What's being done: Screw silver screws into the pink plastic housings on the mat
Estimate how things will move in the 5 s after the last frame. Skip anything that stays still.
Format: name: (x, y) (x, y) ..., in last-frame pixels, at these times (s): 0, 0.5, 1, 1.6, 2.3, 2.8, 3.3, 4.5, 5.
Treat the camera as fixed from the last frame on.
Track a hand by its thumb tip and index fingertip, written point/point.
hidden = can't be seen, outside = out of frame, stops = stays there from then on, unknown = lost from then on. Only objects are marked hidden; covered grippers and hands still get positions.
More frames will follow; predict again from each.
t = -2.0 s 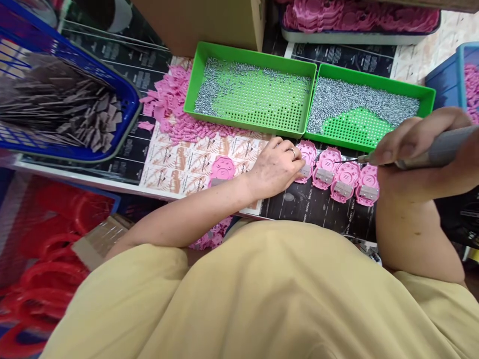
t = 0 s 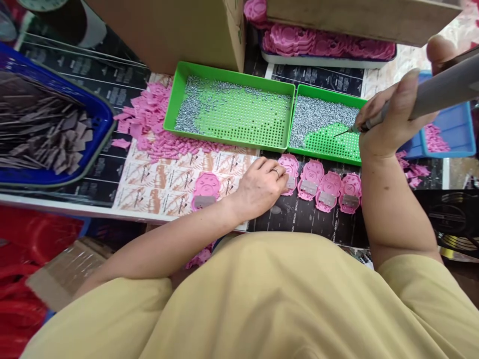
gray electric screwdriver: hidden (420, 96) (366, 174) (354, 184) (397, 115) (416, 83) (379, 152) hidden (413, 91)
left hand: (285, 183)/(283, 180) (284, 184)/(283, 178) (282, 182)/(284, 180) (282, 181)/(286, 179) (283, 181)/(285, 180) (285, 181)/(285, 181) (286, 194)/(288, 175) (287, 193)/(288, 175) (284, 194)/(293, 181)

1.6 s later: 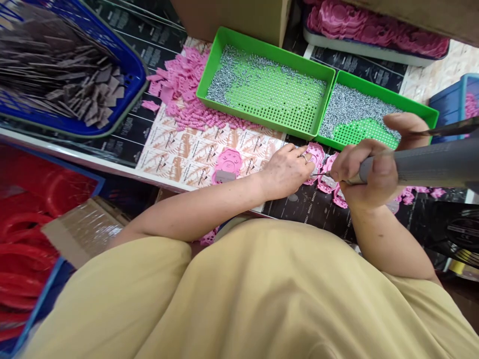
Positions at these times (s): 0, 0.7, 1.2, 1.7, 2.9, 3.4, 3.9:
gray electric screwdriver: (419, 166) (463, 106) outside (438, 142) hidden (468, 91) (421, 143)
left hand: (302, 169)/(305, 169) (304, 170)/(305, 169) (306, 170)/(305, 170) (303, 183)/(308, 165) (305, 183)/(308, 165) (302, 183)/(313, 171) (308, 183)/(316, 172)

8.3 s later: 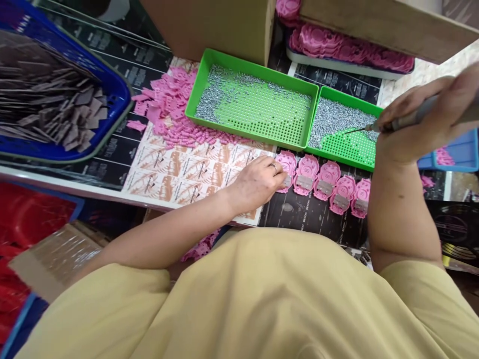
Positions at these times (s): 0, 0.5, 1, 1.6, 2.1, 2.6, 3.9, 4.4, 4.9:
gray electric screwdriver: (427, 112) (426, 96) (367, 166) (356, 176) (432, 118) (438, 92) (445, 110) (442, 124) (417, 143)
left hand: (284, 182)/(280, 179) (283, 180)/(282, 178) (279, 178)/(280, 179) (280, 177)/(280, 180) (281, 180)/(280, 180) (281, 179)/(281, 179) (326, 137)/(328, 141) (336, 140)/(329, 145) (314, 155)/(305, 155)
right hand: (475, 73)/(412, 113) (419, 67)/(406, 53) (379, 142)/(383, 100) (310, 176)/(313, 153) (449, 88)/(446, 74) (438, 66)/(439, 44) (432, 93)/(441, 80) outside/(419, 124) (467, 106)/(465, 64)

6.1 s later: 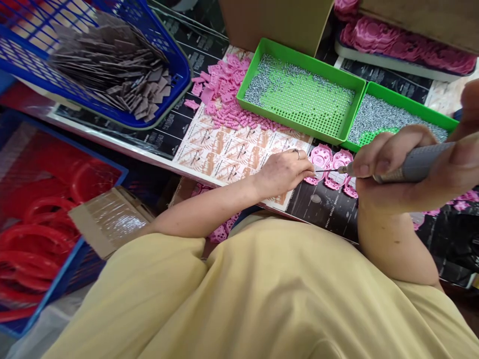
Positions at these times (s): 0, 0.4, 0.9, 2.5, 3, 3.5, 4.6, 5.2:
gray electric screwdriver: (419, 165) (406, 167) (408, 160) hidden (402, 174) (408, 167) (395, 114) outside
pink plastic housing: (301, 163) hidden hidden hidden hidden hidden hidden (318, 162)
pink plastic housing: (319, 164) (319, 164) (319, 164) (322, 162) (321, 161) (322, 160) (320, 161) (338, 172)
left hand: (314, 174)/(309, 173) (316, 176)/(310, 174) (306, 169)/(303, 167) (326, 188)/(312, 182) (324, 186)/(309, 180) (322, 180)/(308, 176) (310, 179)/(318, 168) (311, 180)/(317, 171)

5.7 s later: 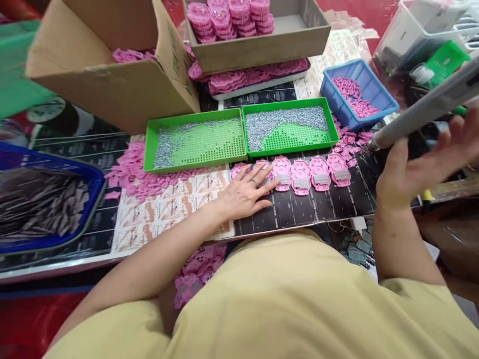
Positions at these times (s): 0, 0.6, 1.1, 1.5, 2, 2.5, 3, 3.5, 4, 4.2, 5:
pink plastic housing: (240, 174) (224, 199) (181, 221) (175, 225) (166, 232) stops
pink plastic housing: (261, 172) (247, 190) (212, 208) (208, 216) (201, 224) (201, 224) (201, 224) (201, 224) (210, 215) (208, 217) (205, 215)
pink plastic housing: (281, 174) (270, 187) (238, 206) (227, 217) stops
pink plastic housing: (320, 174) (306, 184) (270, 205) (268, 209) stops
pink plastic housing: (339, 170) (325, 177) (283, 197) (281, 211) stops
left hand: (270, 202)/(280, 182) (268, 221)/(279, 202) (238, 233)/(250, 219) (220, 243)/(227, 222) (208, 246)/(212, 226) (204, 246)/(205, 230) (204, 246)/(204, 229) (203, 244)/(206, 228) (222, 235)/(223, 219) (222, 237)/(219, 222) (228, 238)/(226, 218)
right hand: (326, 168)/(334, 133) (300, 207)/(295, 189) (268, 209)/(258, 191) (154, 208)/(153, 205) (162, 195)/(165, 195) (155, 206)/(162, 198) (179, 211)/(184, 207) (174, 194)/(181, 189) (184, 198)/(195, 192) (185, 208)/(208, 199) (203, 178)/(210, 174)

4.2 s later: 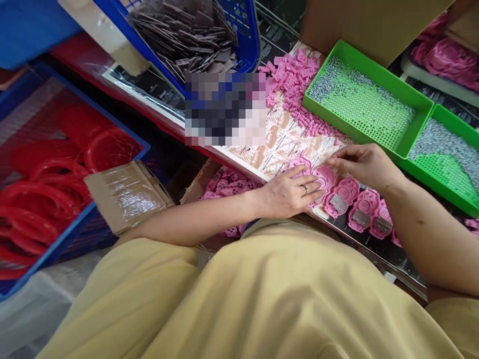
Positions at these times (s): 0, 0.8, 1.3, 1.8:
left hand: (314, 207)/(321, 194) (321, 213)/(332, 196) (329, 215)/(337, 203) (330, 216)/(337, 203)
right hand: (323, 162)/(327, 165) (338, 143)/(336, 142) (345, 168)/(344, 169) (340, 176)/(348, 175)

